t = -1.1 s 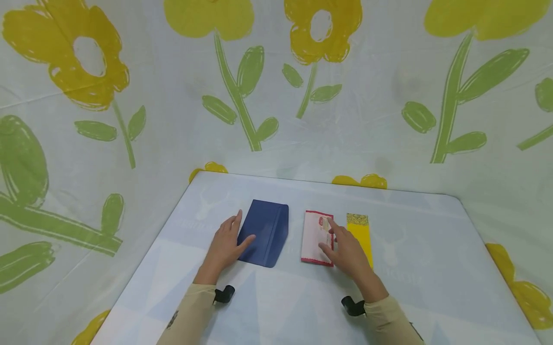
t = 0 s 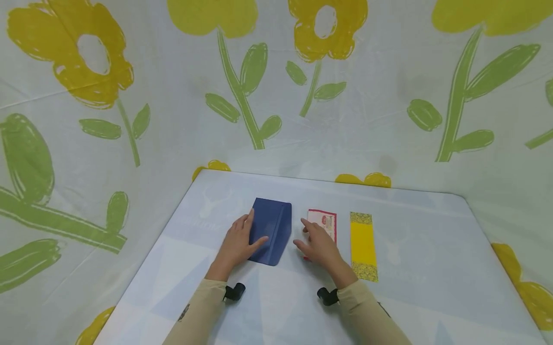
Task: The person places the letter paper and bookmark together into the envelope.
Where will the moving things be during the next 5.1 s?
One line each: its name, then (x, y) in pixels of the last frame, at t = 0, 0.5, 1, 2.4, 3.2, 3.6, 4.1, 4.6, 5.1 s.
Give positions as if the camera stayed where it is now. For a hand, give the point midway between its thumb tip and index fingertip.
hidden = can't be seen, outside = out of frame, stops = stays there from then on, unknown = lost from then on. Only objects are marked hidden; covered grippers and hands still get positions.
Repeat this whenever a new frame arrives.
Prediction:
left hand: (258, 225) (259, 226) (261, 226) (263, 229) (263, 226) (267, 227) (272, 230) stops
right hand: (296, 232) (288, 231) (287, 229) (286, 225) stops

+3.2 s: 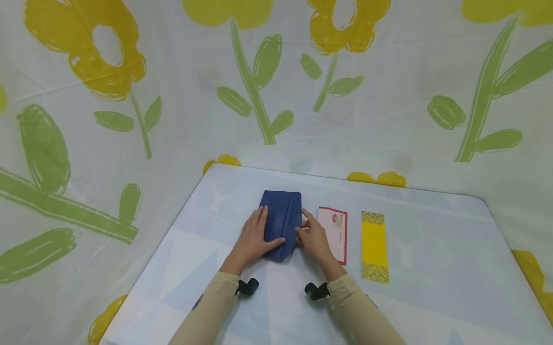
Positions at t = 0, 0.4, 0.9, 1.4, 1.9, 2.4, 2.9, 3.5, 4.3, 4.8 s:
left hand: (273, 223) (277, 224) (281, 227) (281, 227) (280, 227) (279, 229) (278, 232) stops

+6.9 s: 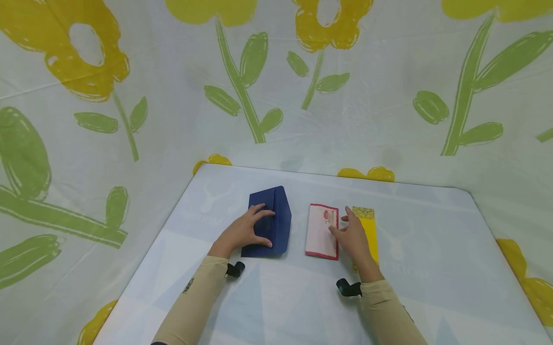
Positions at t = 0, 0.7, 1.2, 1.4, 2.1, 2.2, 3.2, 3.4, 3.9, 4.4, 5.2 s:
right hand: (338, 218) (335, 221) (333, 221) (333, 221) (333, 223) (332, 225) (330, 228) (331, 226) (334, 217) (330, 216) (334, 221)

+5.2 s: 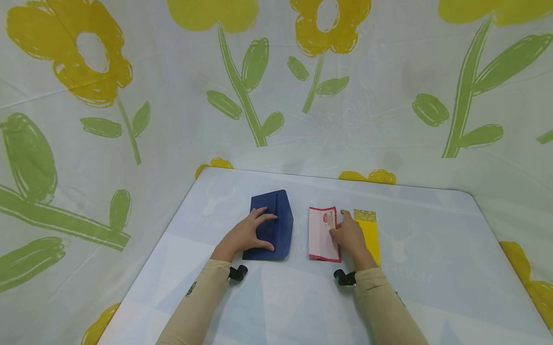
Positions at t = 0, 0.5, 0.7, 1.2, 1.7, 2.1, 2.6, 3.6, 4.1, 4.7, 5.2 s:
red-bordered folded letter paper: (323, 234) (323, 233) (322, 235) (322, 235) (321, 235) (322, 231) (322, 225) (305, 220) (298, 221) (294, 222) (291, 222)
right hand: (335, 223) (339, 224) (340, 224) (332, 227) (331, 221) (332, 219) (333, 214) (314, 207) (306, 208) (301, 209) (297, 209)

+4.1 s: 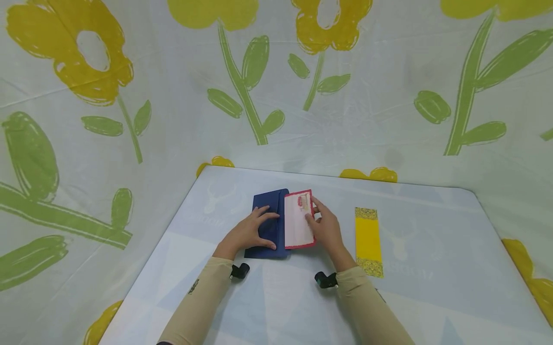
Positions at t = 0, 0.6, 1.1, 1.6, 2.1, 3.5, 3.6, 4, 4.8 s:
red-bordered folded letter paper: (299, 219) (295, 220) (292, 220) (292, 219) (291, 219) (291, 219) stops
right hand: (307, 206) (302, 207) (298, 207) (298, 205) (296, 205) (296, 205) (295, 206) (295, 208) (294, 214)

